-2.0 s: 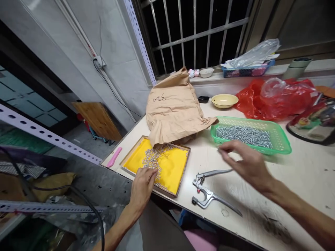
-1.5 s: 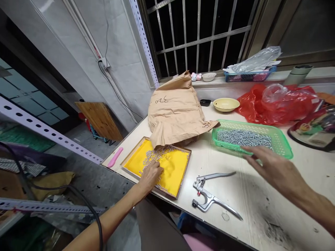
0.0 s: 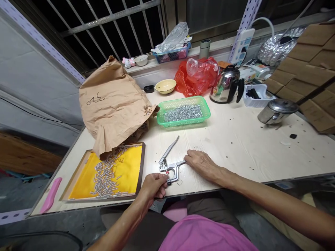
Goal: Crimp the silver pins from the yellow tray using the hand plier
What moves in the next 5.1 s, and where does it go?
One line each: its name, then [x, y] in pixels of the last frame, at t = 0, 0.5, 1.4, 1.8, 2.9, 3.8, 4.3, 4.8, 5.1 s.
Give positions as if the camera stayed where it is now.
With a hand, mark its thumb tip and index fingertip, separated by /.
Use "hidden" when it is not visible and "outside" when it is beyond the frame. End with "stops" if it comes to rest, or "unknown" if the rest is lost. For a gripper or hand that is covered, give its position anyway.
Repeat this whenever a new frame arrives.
left hand: [171, 175]/[167, 183] [175, 177]/[169, 183] [173, 169]/[172, 165] [180, 160]/[182, 157] [186, 171]/[189, 163] [114, 181]/[117, 179] [117, 182]/[120, 184] [160, 170]/[158, 175] [166, 171]/[162, 176]
right hand: [189, 161]/[189, 163] [189, 167]/[175, 144] [186, 161]/[186, 153] [184, 161]/[184, 154] [186, 144]/[186, 144] [155, 172]/[154, 175] [182, 117]/[181, 112] [183, 168]/[184, 168] [183, 167]/[183, 167]

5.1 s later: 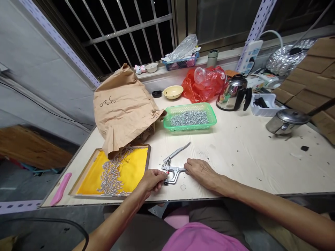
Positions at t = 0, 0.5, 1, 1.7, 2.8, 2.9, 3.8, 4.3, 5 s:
silver hand plier: [175, 169] [175, 169] [175, 171] [176, 170] [181, 166] [181, 166] [174, 173] [173, 178] [184, 167]
left hand: [170, 173]/[166, 179] [171, 177]/[165, 182] [172, 180]/[166, 183] [169, 177]/[164, 185] [189, 170]/[187, 165] [189, 169]/[188, 167] [195, 187]/[199, 179] [196, 205]/[202, 195] [166, 182]/[164, 180]
right hand: [187, 172]/[188, 171] [188, 171]/[188, 171] [187, 176]/[178, 147] [186, 171]/[177, 157] [193, 172]/[194, 163] [192, 171]/[194, 166] [193, 153]/[194, 154] [168, 179]/[169, 179] [190, 172]/[195, 173]

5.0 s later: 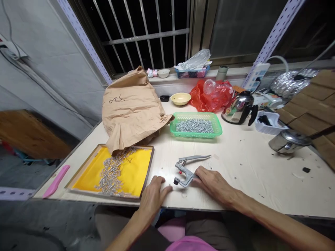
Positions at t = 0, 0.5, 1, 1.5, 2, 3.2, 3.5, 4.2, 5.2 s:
silver hand plier: [188, 174] [194, 174] [188, 182] [184, 183] [184, 183] [184, 183] [184, 183] [184, 183] [192, 178]
small silver pin: hidden hidden hidden hidden hidden hidden [141, 162] [133, 170] [180, 184]
left hand: [168, 187]/[166, 185] [184, 129]/[184, 125] [122, 162]/[124, 162] [130, 155]/[129, 155] [125, 162]/[127, 157] [144, 159]/[146, 162] [143, 166]/[142, 165] [136, 170]/[136, 169] [186, 184]/[177, 188]
right hand: [194, 179]/[198, 181] [196, 182]/[201, 180] [195, 187]/[198, 188] [193, 187]/[198, 189] [193, 187]/[197, 189] [184, 172]/[181, 169] [141, 159]/[142, 161] [144, 163]/[140, 156] [209, 186]/[206, 189]

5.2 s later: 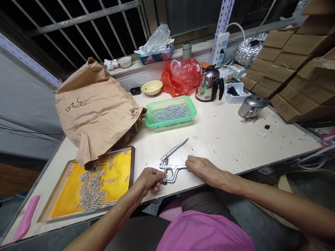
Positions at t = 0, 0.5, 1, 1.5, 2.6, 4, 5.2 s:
silver hand plier: [174, 167] [175, 170] [175, 171] [178, 165] [175, 162] [164, 174] [169, 172]
small silver pin: [165, 176] [168, 181] [168, 182] hidden hidden hidden hidden
left hand: [170, 174]/[164, 180] [174, 180]/[163, 187] [175, 180]/[164, 188] [181, 174]/[179, 158] [186, 165]/[186, 162] [123, 181]/[122, 182] [162, 175]/[159, 181]
right hand: [192, 169]/[190, 172] [192, 170]/[191, 175] [186, 171]/[175, 148] [188, 172]/[184, 159] [187, 165]/[187, 157] [161, 160]/[164, 161] [181, 174]/[182, 172]

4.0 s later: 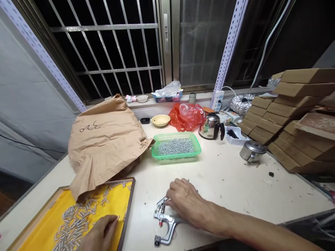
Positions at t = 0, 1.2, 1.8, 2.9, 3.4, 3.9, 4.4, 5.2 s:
silver hand plier: [171, 219] [175, 217] [175, 217] [181, 215] [187, 212] [184, 211] [178, 213] [168, 227]
left hand: [120, 221]/[118, 222] [167, 220]/[161, 229] [170, 225]/[158, 238] [181, 222]/[184, 204] [189, 222]/[189, 197] [189, 219]/[188, 214] [189, 219]/[189, 207] outside
right hand: [169, 199]/[172, 200] [188, 221]/[189, 220] [188, 221]/[188, 221] [187, 227]/[178, 193] [196, 225]/[187, 197] [194, 220]/[197, 211] [195, 224]/[193, 204] [164, 247]/[167, 249]

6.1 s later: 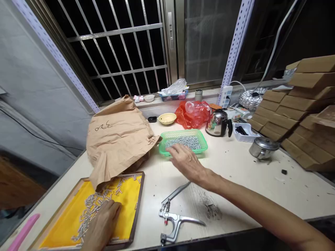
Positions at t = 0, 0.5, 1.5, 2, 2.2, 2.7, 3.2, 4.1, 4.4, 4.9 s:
silver hand plier: [175, 218] [178, 220] [179, 217] [179, 217] [179, 216] [180, 213] [184, 207] [171, 200] [172, 205] [169, 206]
small silver pin: hidden [126, 202] [169, 229] [169, 230] [169, 230] hidden hidden hidden hidden hidden
left hand: [120, 207]/[121, 212] [130, 197]/[127, 202] [176, 227]/[166, 235] [176, 226]/[166, 237] [176, 225]/[164, 240] [181, 222]/[181, 210] [193, 215]/[196, 201] [187, 206]/[190, 195] [199, 220]/[199, 207] [197, 235]/[197, 214]
right hand: [174, 157]/[170, 155] [198, 225]/[197, 222] [198, 223]/[201, 228] [194, 227]/[182, 187] [195, 223]/[184, 190] [195, 220]/[187, 205] [202, 218]/[197, 204] [190, 193]/[186, 185] [183, 174]/[185, 175] [160, 221]/[163, 224]

